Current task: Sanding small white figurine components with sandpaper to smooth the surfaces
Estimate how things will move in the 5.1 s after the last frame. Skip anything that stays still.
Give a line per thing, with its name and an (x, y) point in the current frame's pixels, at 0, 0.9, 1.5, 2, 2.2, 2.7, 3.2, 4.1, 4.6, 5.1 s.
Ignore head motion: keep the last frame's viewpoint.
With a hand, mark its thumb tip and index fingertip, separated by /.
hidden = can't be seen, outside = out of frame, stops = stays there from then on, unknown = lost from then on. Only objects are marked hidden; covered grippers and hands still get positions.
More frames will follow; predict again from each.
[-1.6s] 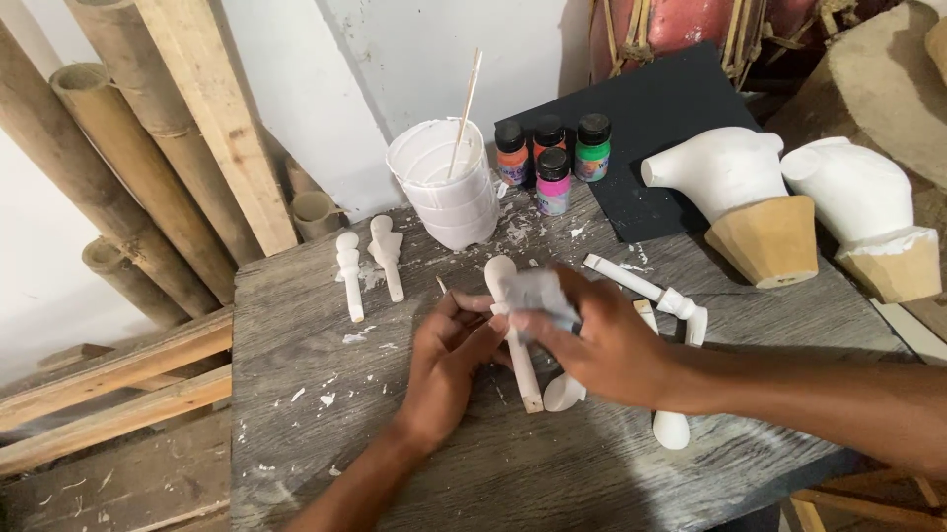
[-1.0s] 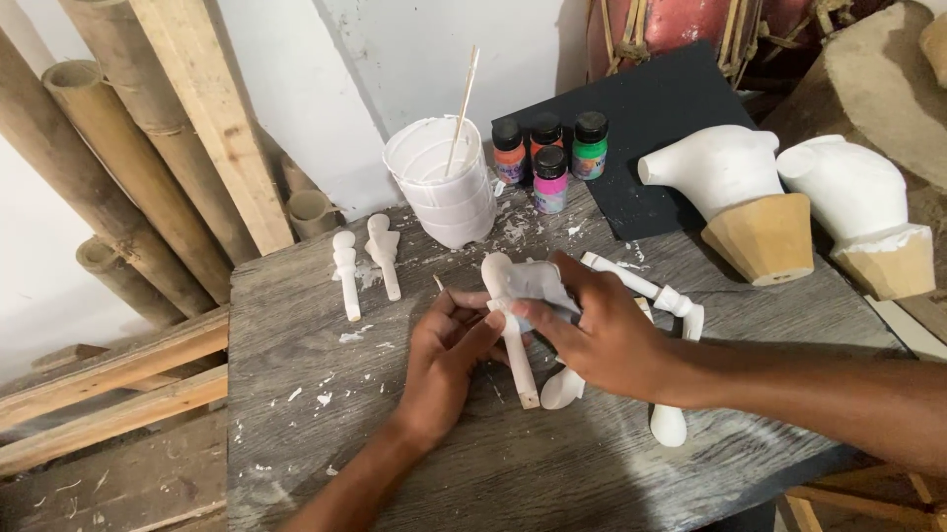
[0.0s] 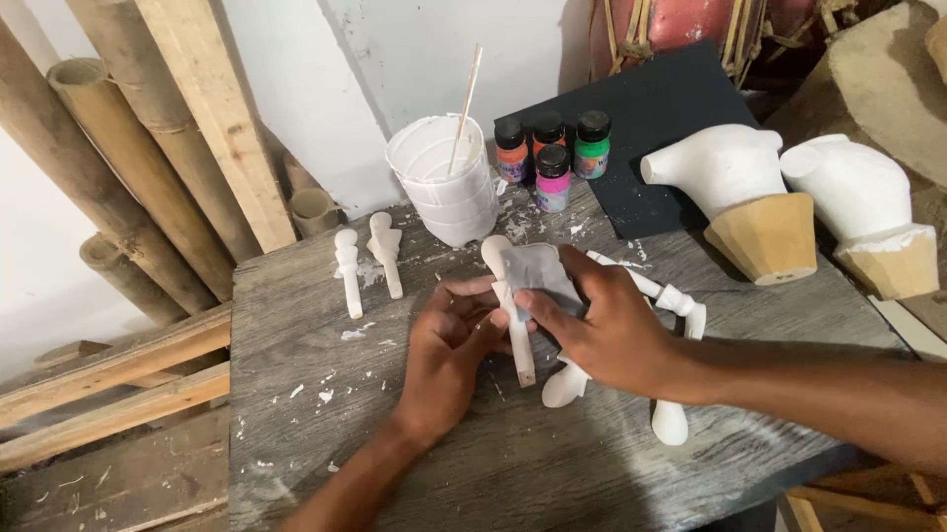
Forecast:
white carved figurine limb: (512, 310) (491, 343) (499, 339) (496, 341) (498, 343) (496, 339) (497, 344) (500, 346) (500, 340) (501, 338)
folded grey sandpaper: (540, 275) (528, 291) (533, 279) (529, 285) (530, 286) (532, 277) (526, 292) (525, 296) (529, 285) (530, 282)
left hand: (503, 313)/(499, 289) (485, 316)/(498, 300) (492, 314)/(506, 303) (489, 316)/(497, 308) (491, 317)/(497, 313) (486, 323)/(497, 305) (490, 323)/(501, 307) (499, 318)/(497, 318) (495, 314)/(501, 310) (496, 315)/(499, 308)
right hand: (520, 298)/(522, 282) (512, 306)/(530, 313) (519, 310)/(508, 291) (512, 309)/(515, 307) (513, 312)/(510, 305) (523, 314)/(523, 316) (509, 305)/(528, 306) (512, 317)/(500, 302) (513, 309)/(512, 301) (511, 308)/(499, 296)

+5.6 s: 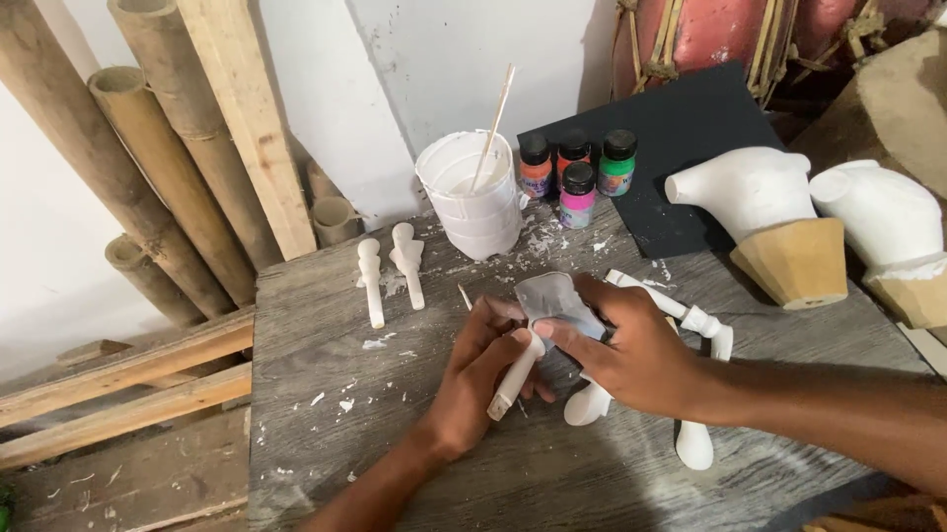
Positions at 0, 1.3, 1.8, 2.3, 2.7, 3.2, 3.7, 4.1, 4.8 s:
right hand: (541, 324)/(539, 320) (546, 316)/(553, 316) (543, 322)/(557, 325) (541, 321)/(536, 313) (544, 322)/(541, 314) (544, 322)/(543, 317) (546, 321)/(548, 314) (542, 322)/(548, 324) (547, 323)/(530, 302)

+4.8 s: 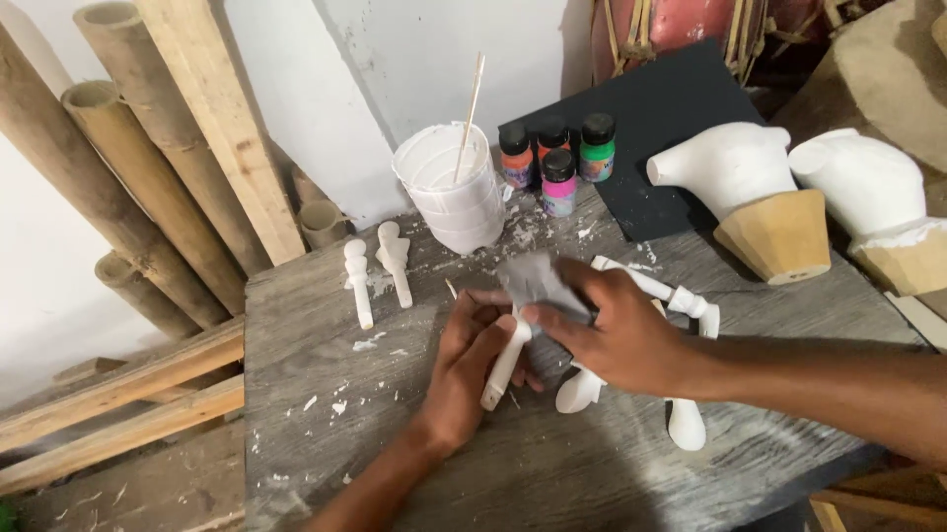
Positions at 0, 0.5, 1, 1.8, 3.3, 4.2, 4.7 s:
white carved figurine limb: (515, 343) (511, 342) (510, 333) (520, 323) (522, 300) (515, 306) (515, 305)
left hand: (508, 317)/(514, 309) (505, 315)/(509, 307) (495, 316)/(510, 299) (501, 314)/(509, 284) (539, 332)/(526, 285) (544, 335)/(515, 306) (534, 328)/(508, 304)
right hand: (529, 312)/(514, 292) (523, 313)/(520, 307) (511, 299)/(538, 316) (526, 290)/(551, 292) (540, 288)/(565, 281) (530, 296)/(555, 301) (538, 299)/(548, 316)

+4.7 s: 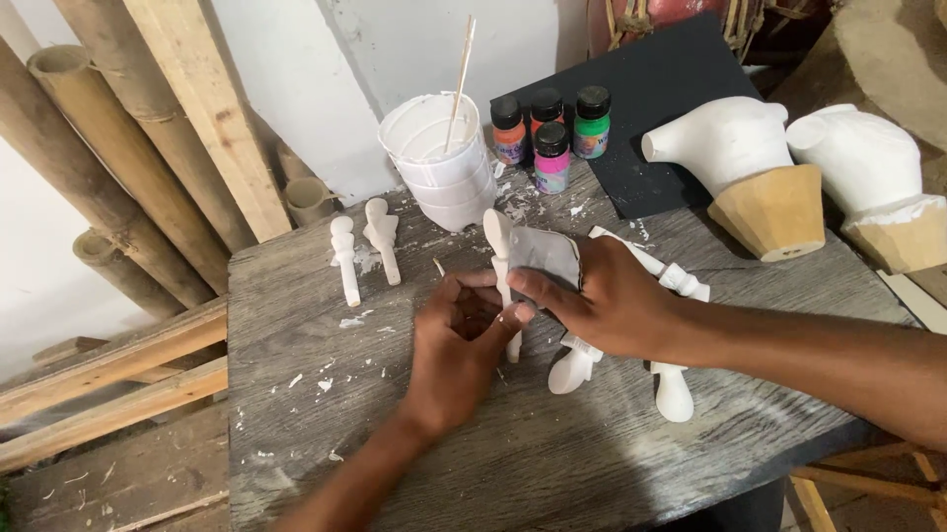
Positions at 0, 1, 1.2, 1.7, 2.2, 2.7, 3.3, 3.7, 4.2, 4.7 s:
left hand: (524, 306)/(498, 283) (531, 311)/(499, 287) (531, 312)/(502, 290) (528, 308)/(505, 285) (523, 306)/(499, 284) (523, 306)/(504, 284) (516, 304)/(516, 268) stops
right hand: (528, 276)/(538, 295) (515, 272)/(541, 295) (504, 283)/(544, 297) (512, 278)/(537, 294) (515, 274)/(537, 296) (513, 277)/(553, 300) (516, 272)/(541, 307) (527, 256)/(547, 295) (520, 269)/(546, 300) (507, 277)/(539, 305)

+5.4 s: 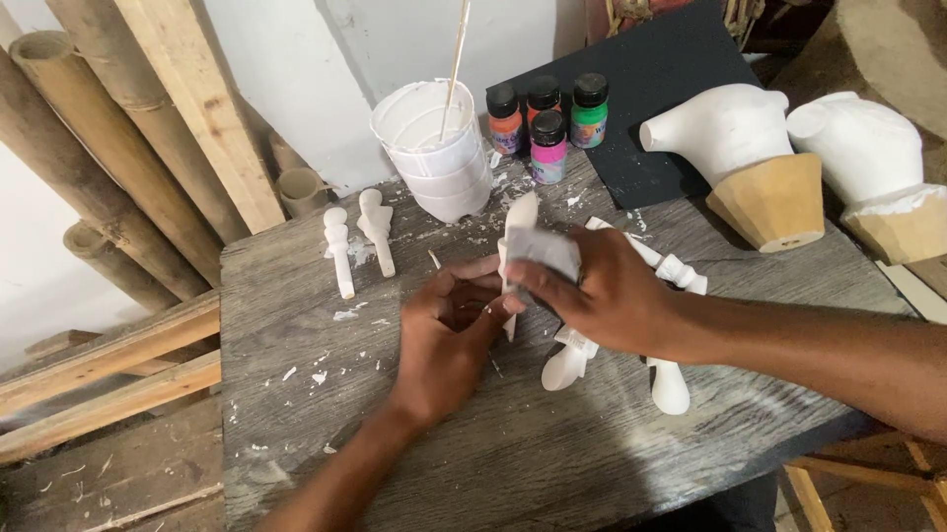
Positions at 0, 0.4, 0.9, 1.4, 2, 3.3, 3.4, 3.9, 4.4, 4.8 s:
left hand: (520, 299)/(504, 264) (517, 299)/(496, 270) (523, 303)/(496, 254) (524, 299)/(496, 271) (518, 304)/(491, 283) stops
right hand: (521, 260)/(540, 293) (514, 264)/(531, 292) (509, 268)/(539, 293) (504, 271)/(546, 287) (508, 268)/(536, 291) (511, 275)/(536, 288) (516, 272)/(532, 283) (510, 269)/(503, 268) (513, 265)/(516, 277) (509, 255)/(530, 278)

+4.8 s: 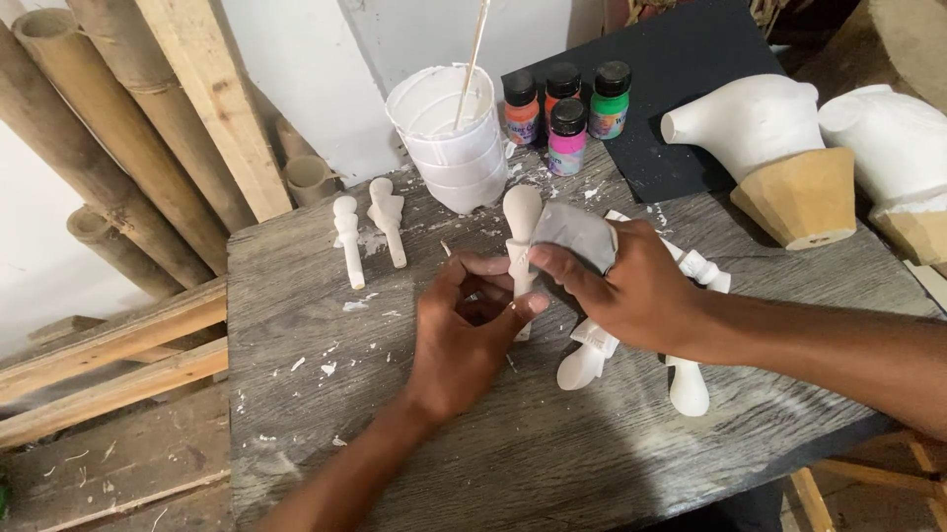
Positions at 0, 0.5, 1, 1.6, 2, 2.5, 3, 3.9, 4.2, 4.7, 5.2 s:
folded grey sandpaper: (576, 233) (581, 226) (565, 253) (564, 252) (572, 237) (567, 249) (568, 246) (572, 246) (575, 237) (569, 246) (572, 238)
right hand: (530, 249)/(550, 273) (528, 238)/(556, 270) (526, 264)/(552, 280) (543, 273)/(557, 288) (532, 258)/(536, 277) (536, 271)/(547, 285) (524, 277)/(531, 294) (521, 262)/(538, 283) (542, 264)/(548, 282) (529, 265)/(559, 283) (535, 271)/(556, 296)

